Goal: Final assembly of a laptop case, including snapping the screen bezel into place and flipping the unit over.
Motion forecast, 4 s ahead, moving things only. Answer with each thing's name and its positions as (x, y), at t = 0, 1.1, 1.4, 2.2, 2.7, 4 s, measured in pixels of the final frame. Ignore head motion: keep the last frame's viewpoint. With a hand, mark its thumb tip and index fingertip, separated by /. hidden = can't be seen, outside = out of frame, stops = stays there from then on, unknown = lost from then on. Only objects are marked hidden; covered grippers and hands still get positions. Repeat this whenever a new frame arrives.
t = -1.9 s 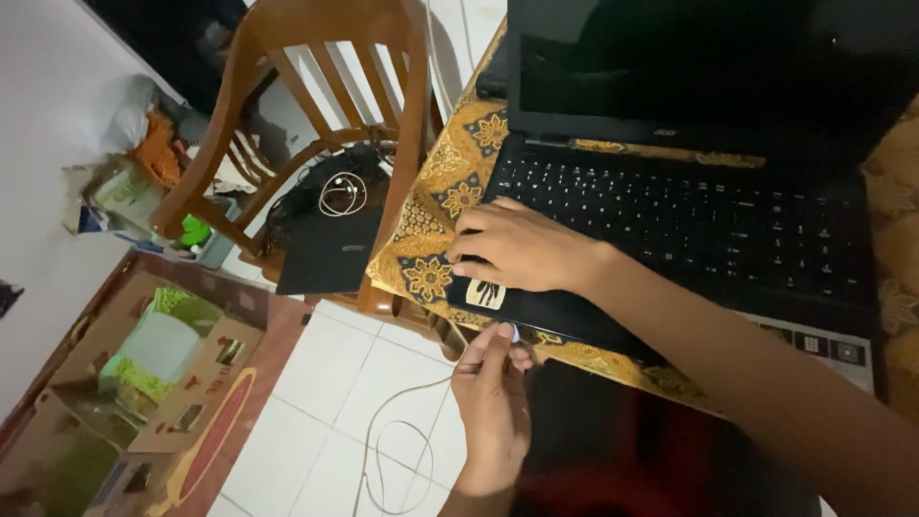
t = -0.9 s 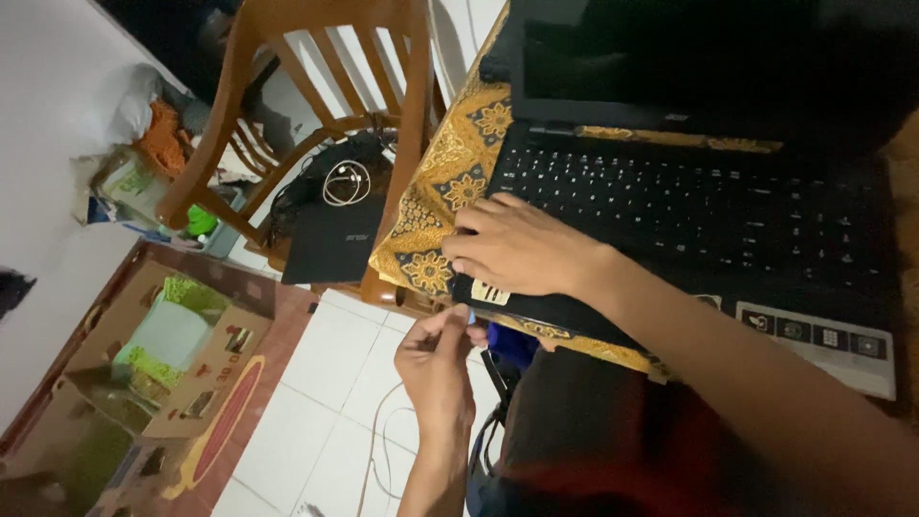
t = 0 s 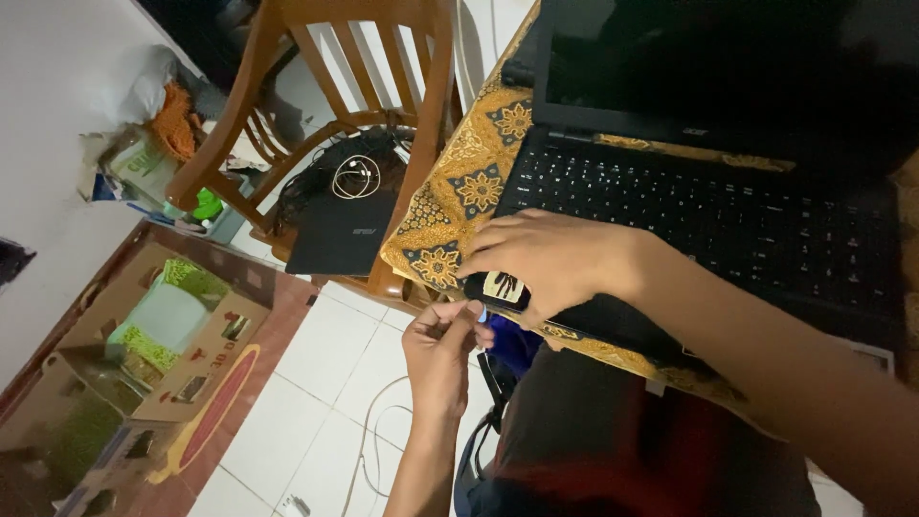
small blue plastic pry pick: (481, 313) (469, 307) (463, 299) (459, 291) (459, 291) (476, 243)
left hand: (479, 306)/(477, 308) (466, 297)/(463, 297) (458, 303)/(455, 292) (457, 292)/(459, 276) (456, 286)/(463, 272) (475, 235)/(477, 231)
right hand: (525, 327)/(464, 269) (509, 324)/(469, 279) (506, 320)/(471, 281) (479, 312)/(471, 284) (477, 313)/(470, 289) (532, 322)/(532, 318)

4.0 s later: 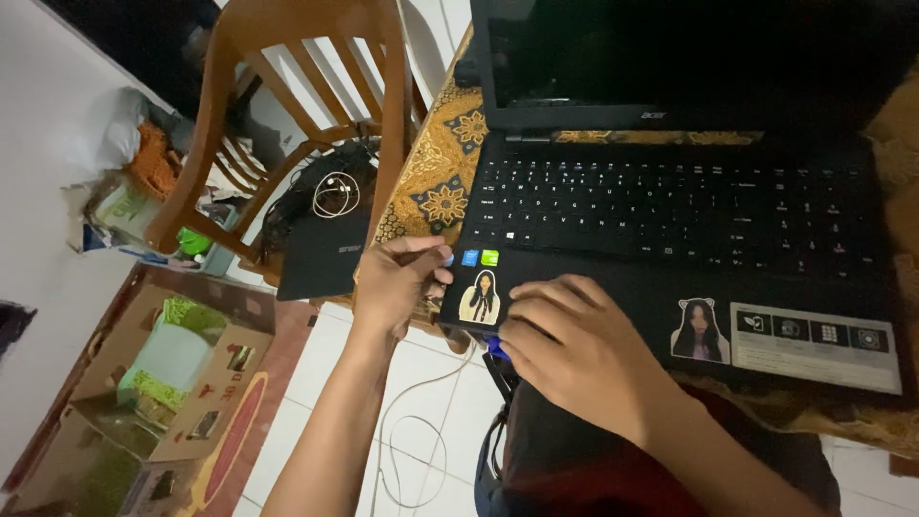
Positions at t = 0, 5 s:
right hand: (508, 342)/(507, 337) (902, 323)/(894, 328)

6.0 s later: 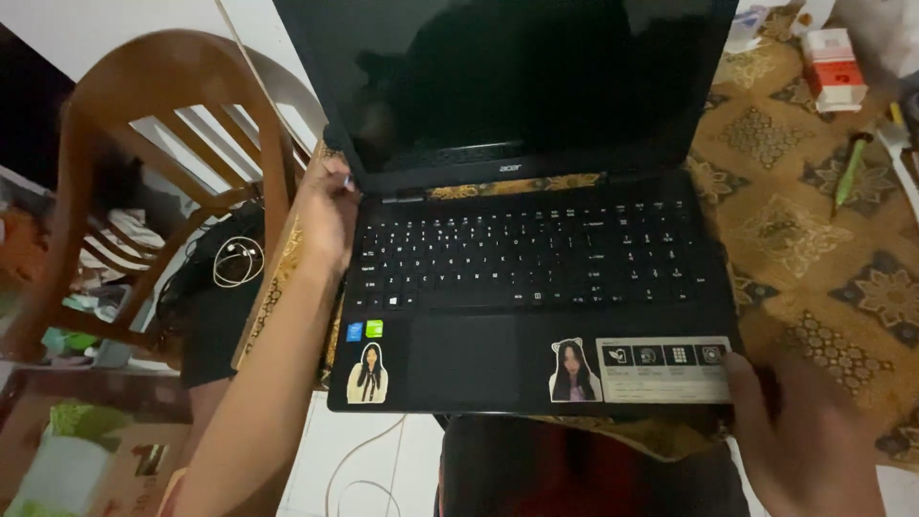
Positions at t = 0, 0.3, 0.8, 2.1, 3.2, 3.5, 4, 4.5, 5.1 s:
black Acer laptop: (514, 208) (515, 209) (517, 200) hidden (524, 203) (523, 203) (518, 201) (505, 211) (454, 225)
small blue plastic pry pick: (349, 182) (343, 176) (343, 162) (369, 174) hidden hidden hidden hidden (299, 379)
left hand: (346, 180)/(345, 182) (344, 178)/(338, 182) (344, 165)/(336, 165) (369, 168)/(371, 164) (470, 191)/(488, 195) (466, 187)/(486, 196) (442, 176)/(470, 185) (294, 265)/(329, 260) (287, 366)/(310, 367)
right hand: (735, 362)/(751, 392) (730, 352)/(747, 379) (716, 332)/(730, 349) unknown

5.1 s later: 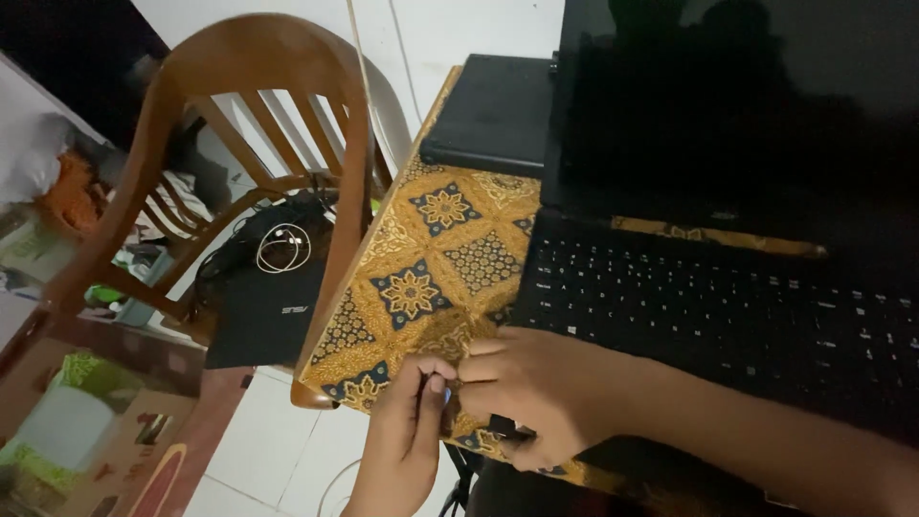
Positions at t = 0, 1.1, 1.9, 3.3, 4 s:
left hand: (436, 376)/(456, 382) (441, 349)/(459, 362) (516, 206)/(534, 208) (517, 209)/(540, 205) (518, 206)/(542, 205)
right hand: (501, 450)/(506, 422) (495, 453)/(502, 411) (654, 251)/(660, 232) (814, 260)/(798, 248) outside

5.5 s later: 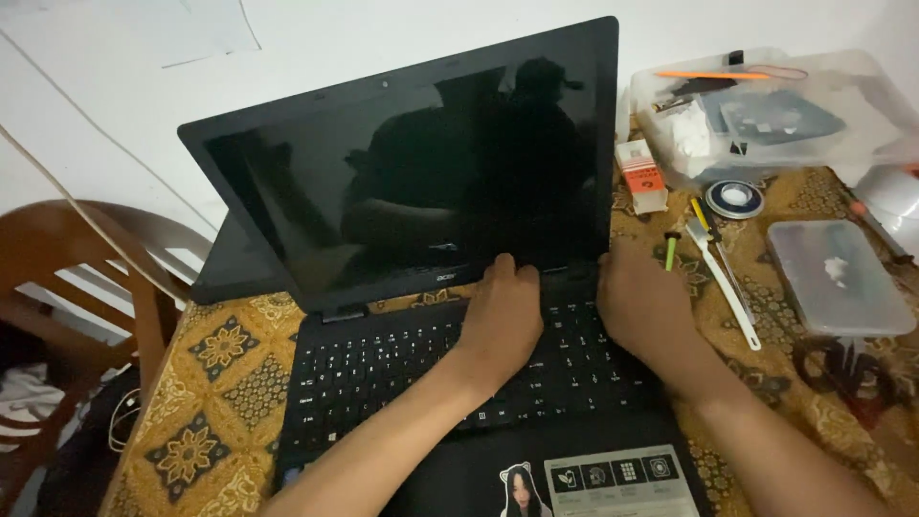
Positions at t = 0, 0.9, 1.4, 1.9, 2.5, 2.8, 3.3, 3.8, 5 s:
left hand: (523, 292)/(520, 292) (300, 325)/(331, 304) (300, 327)/(330, 315) (286, 337)/(311, 313) (428, 332)/(414, 306) (434, 310)/(408, 306) (309, 320)/(295, 320) (300, 324)/(290, 323) (300, 315)/(290, 318)
right hand: (609, 268)/(618, 276) (497, 320)/(508, 293) (485, 292)/(502, 304) (502, 291)/(520, 322) (471, 343)/(450, 303) (424, 326)/(415, 310) (342, 300)/(344, 300) (357, 303)/(359, 295) (392, 300)/(415, 309)

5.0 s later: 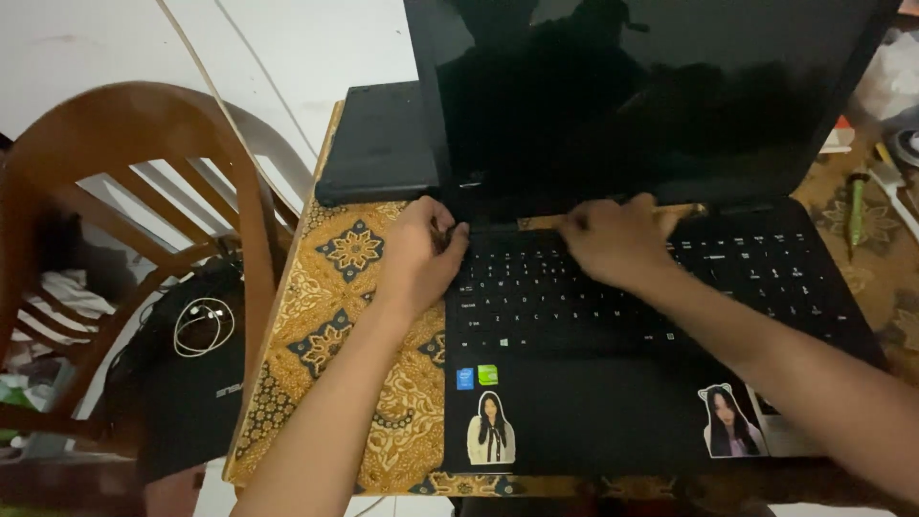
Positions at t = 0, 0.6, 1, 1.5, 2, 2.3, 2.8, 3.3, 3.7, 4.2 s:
black Acer laptop: (615, 241) (618, 239) (618, 241) (617, 239) (616, 237) (620, 236) (642, 226) (639, 229) (633, 234) (633, 234)
small blue plastic pry pick: hidden hidden hidden hidden hidden (824, 188) (805, 196) (815, 195) (872, 235) outside
left hand: (460, 217)/(446, 220) (463, 223)/(450, 226) (462, 223)/(448, 225) (462, 222)/(446, 223) (464, 221)/(448, 227) (464, 220)/(453, 229) (658, 259)/(645, 220) (806, 255)/(746, 191) outside/(907, 356) (786, 491)/(836, 400)
right hand: (570, 210)/(579, 226) (588, 206)/(604, 236) (614, 209)/(641, 231) (626, 202)/(640, 212) (723, 167)/(718, 160) (845, 172)/(839, 169) (818, 190)/(806, 192) (825, 190)/(814, 193) (885, 236)/(862, 228) outside

